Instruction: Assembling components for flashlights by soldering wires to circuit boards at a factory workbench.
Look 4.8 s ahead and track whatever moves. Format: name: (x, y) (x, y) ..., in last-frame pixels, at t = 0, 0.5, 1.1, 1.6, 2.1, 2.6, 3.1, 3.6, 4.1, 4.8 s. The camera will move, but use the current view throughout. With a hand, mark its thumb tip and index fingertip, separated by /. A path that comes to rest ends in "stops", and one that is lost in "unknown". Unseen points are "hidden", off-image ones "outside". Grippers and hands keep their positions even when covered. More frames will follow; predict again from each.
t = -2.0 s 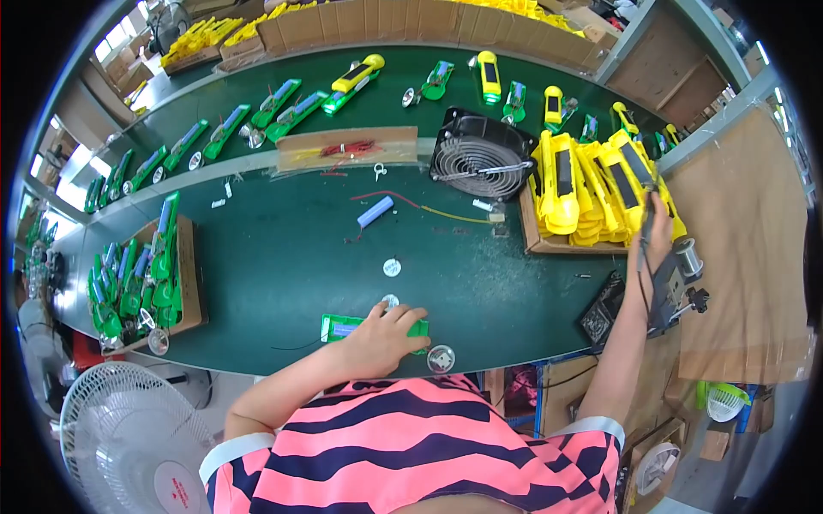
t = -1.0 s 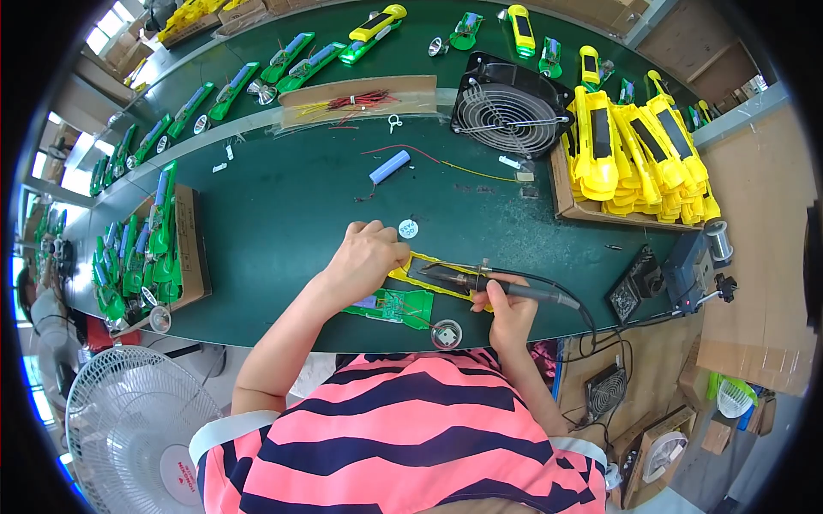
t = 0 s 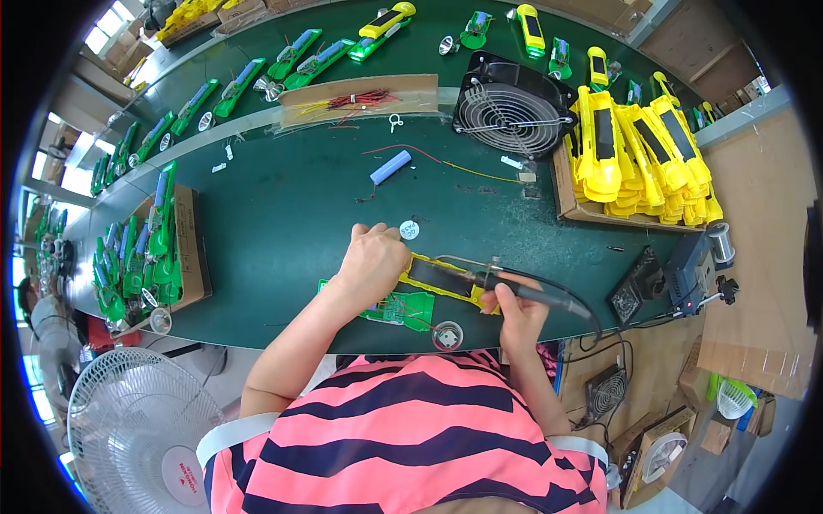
soldering iron: (504, 285) (510, 294) (511, 294) (485, 284) (517, 285) (508, 289) (475, 301) (478, 295) (498, 330) (503, 329)
yellow flashlight shell with solar panel: (441, 279) (446, 281) (445, 280) (413, 277) (413, 280) (413, 282) (411, 273) (424, 264) (427, 251) (427, 251)
green flashlight shell with battery and circuit board: (383, 306) (383, 306) (374, 305) (394, 309) (394, 309) (394, 309) (394, 309) (407, 299) (409, 286) (410, 286)
left hand: (394, 266)/(396, 269) (395, 264)/(396, 265) (402, 321)/(407, 312) (418, 287)/(425, 282) (414, 288)/(418, 284) (413, 289)/(416, 286) (417, 280)/(417, 280) (418, 302)/(407, 292) stops
right hand: (495, 286)/(495, 276) (484, 312)/(508, 279) (486, 313)/(509, 280) (462, 306)/(476, 265) (505, 287)/(509, 277) (498, 291)/(500, 281) (444, 340)/(467, 283) (450, 323)/(468, 273) (477, 331)/(483, 322) (482, 328)/(493, 312)

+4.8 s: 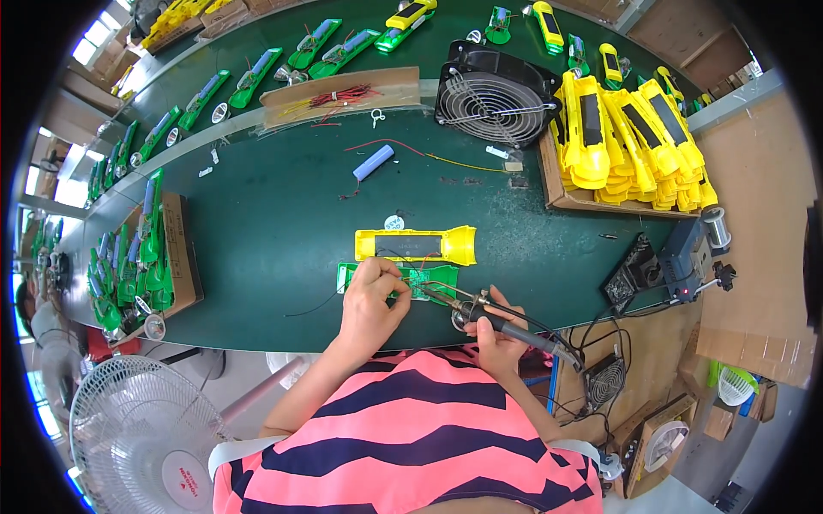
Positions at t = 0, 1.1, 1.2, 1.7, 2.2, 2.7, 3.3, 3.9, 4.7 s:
soldering iron: (495, 321) (505, 324) (503, 325) (505, 322) (505, 326) (496, 324) (513, 323) (563, 310) (583, 300)
yellow flashlight shell with solar panel: (414, 245) (414, 245) (414, 245) (414, 245) (414, 245) (414, 245) (414, 245) (413, 243) (337, 16)
green flashlight shell with battery and circuit board: (397, 281) (397, 280) (395, 280) (400, 280) (398, 282) (397, 282) (398, 282) (397, 279) (357, 23)
left hand: (402, 294)/(398, 291) (400, 287)/(398, 281) (403, 292)/(398, 284) (362, 301)/(370, 278) (396, 311)/(409, 293) (395, 313)/(405, 296) (395, 311)/(405, 295) (355, 235)/(364, 219) (315, 58)/(295, 43)
right hand: (473, 321)/(484, 305) (486, 324)/(496, 309) (488, 324)/(495, 312) (486, 321)/(493, 306) (489, 324)/(496, 309) (478, 323)/(483, 309) (496, 320)/(504, 303) (551, 305)/(560, 295) (571, 293)/(578, 287)

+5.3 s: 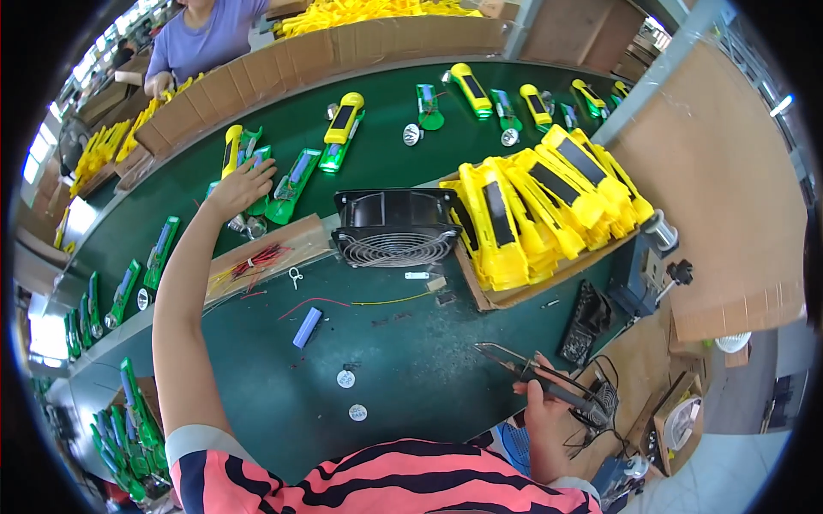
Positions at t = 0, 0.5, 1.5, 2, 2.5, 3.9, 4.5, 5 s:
soldering iron: (543, 383) (533, 264) (460, 395) (452, 418) (445, 392) (470, 395) (443, 392) (465, 395)
yellow flashlight shell with solar panel: (540, 206) (542, 216) (398, 393) (401, 410) (395, 406) (402, 409) (375, 408) (365, 407)
green flashlight shell with battery and circuit board: (257, 186) (346, 405) (363, 446) (369, 453) (369, 446) (369, 446) (370, 441) (358, 439)
left hand: (257, 192)/(264, 183) (347, 409)/(393, 374) (384, 440)/(385, 436) (344, 421)/(344, 418) (357, 416)/(360, 417) (369, 428)/(372, 421) (391, 430)/(395, 422) (374, 413)/(376, 410)
right hand: (529, 381)/(537, 367) (518, 259)/(529, 230) (443, 396)/(448, 382) (448, 419)/(441, 410) (431, 397)/(427, 390) (452, 413)/(462, 386) (431, 411)/(432, 385) (454, 401)/(451, 390)

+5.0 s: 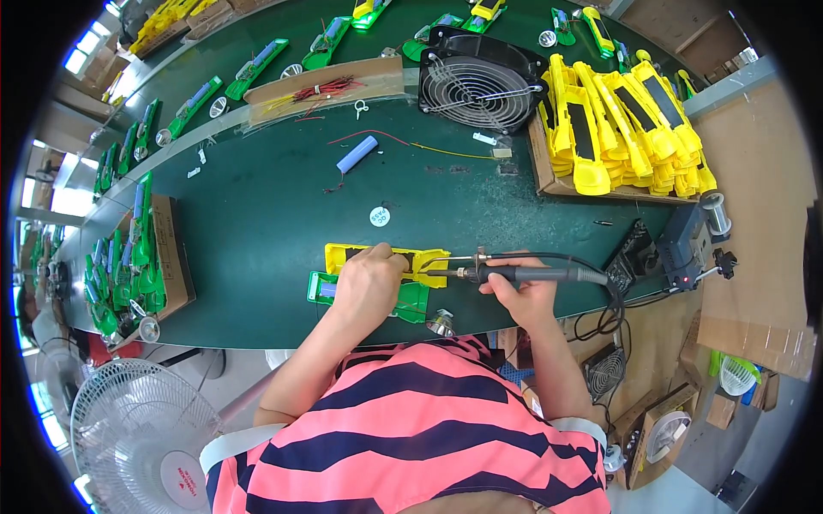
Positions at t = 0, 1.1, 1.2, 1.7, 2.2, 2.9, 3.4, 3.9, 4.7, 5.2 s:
soldering iron: (502, 274) (464, 291) (441, 292) (463, 261) (487, 309) (497, 317) (495, 315) (520, 316) (502, 317) (502, 319)
yellow flashlight shell with solar panel: (387, 263) (386, 263) (386, 262) (404, 239) stops
green flashlight shell with battery and circuit board: (368, 296) (368, 296) (368, 296) (396, 275) stops
left hand: (396, 270)/(399, 268) (396, 270)/(397, 269) (396, 271)/(397, 269) (360, 295)/(378, 274) (410, 291)/(411, 284) (400, 287)/(396, 283) (399, 286)/(397, 282) (399, 284)/(395, 281) (382, 305)/(403, 291) (394, 305)/(406, 288)
right hand: (488, 277)/(488, 262) (437, 315)/(457, 271) (417, 325)/(435, 269) (441, 300)/(453, 244) (468, 306)/(472, 293) (478, 314)/(486, 298) (475, 316)/(481, 300) (499, 311)/(506, 298) (488, 314)/(492, 300) (486, 317)/(492, 303)

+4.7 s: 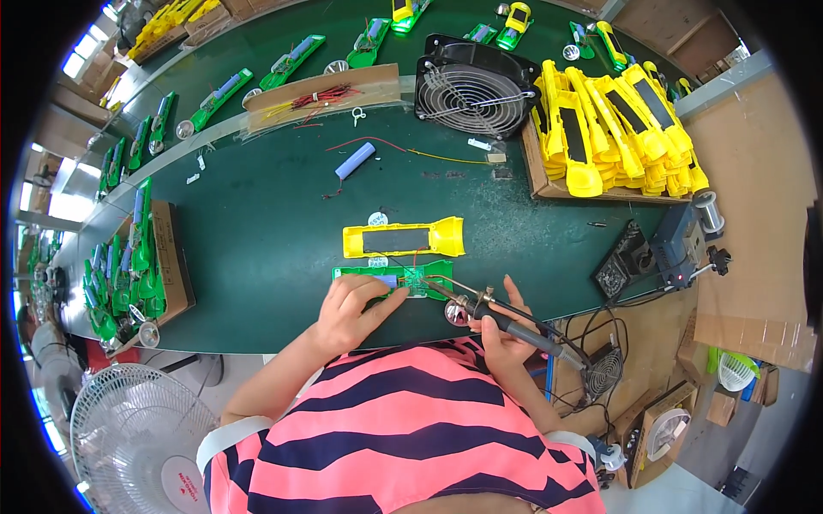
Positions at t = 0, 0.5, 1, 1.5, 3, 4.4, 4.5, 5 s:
soldering iron: (499, 319) (499, 321) (494, 319) (513, 314) (595, 202) (494, 284) stops
yellow flashlight shell with solar panel: (403, 239) (403, 239) (403, 239) (403, 239) (305, 11) (324, 23) stops
green flashlight shell with battery and circuit board: (392, 280) (392, 280) (393, 279) (393, 281) (322, 12) (347, 24) stops
yellow flashlight shell with solar panel: (575, 141) (575, 141) (575, 141) (575, 141) (574, 141) (453, 234) (451, 237) (440, 244)
left hand: (381, 309)/(401, 295) (392, 308)/(404, 291) (391, 309)/(405, 292) (392, 307)/(405, 291) (311, 45)/(292, 36) (352, 301)/(326, 287) (387, 326)/(391, 310) (430, 310)/(441, 294)
right hand: (485, 315)/(488, 301) (483, 319)/(489, 305) (476, 317)/(480, 304) (493, 312)/(499, 297) (556, 201)/(599, 177) (484, 283)/(491, 268) (484, 284)/(488, 270) (477, 282)/(488, 265)

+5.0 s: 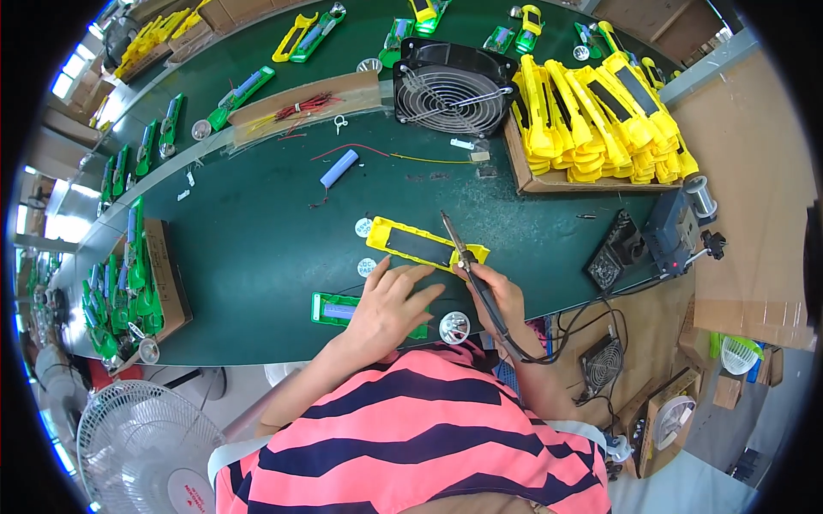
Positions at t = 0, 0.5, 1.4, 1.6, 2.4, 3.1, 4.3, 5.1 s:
soldering iron: (478, 285) (475, 287) (457, 281) (457, 282) (490, 292) (484, 290) (480, 276) (428, 304)
yellow flashlight shell with solar panel: (424, 248) (418, 259) (401, 288) (401, 288) (410, 289) (408, 288) (380, 281) (380, 282)
left hand: (421, 314)/(429, 298) (422, 314)/(421, 311) (360, 285)/(363, 284) (359, 285)/(363, 285) (353, 287)/(359, 283) (404, 313)/(407, 304) (384, 292)/(389, 288) (388, 288)/(389, 287)
right hand: (466, 283)/(475, 266) (461, 290)/(470, 270) (440, 282)/(438, 276) (437, 283)/(436, 277) (462, 312)/(481, 275) (461, 310)/(479, 275) (463, 281)/(464, 270) (410, 343)/(422, 286)

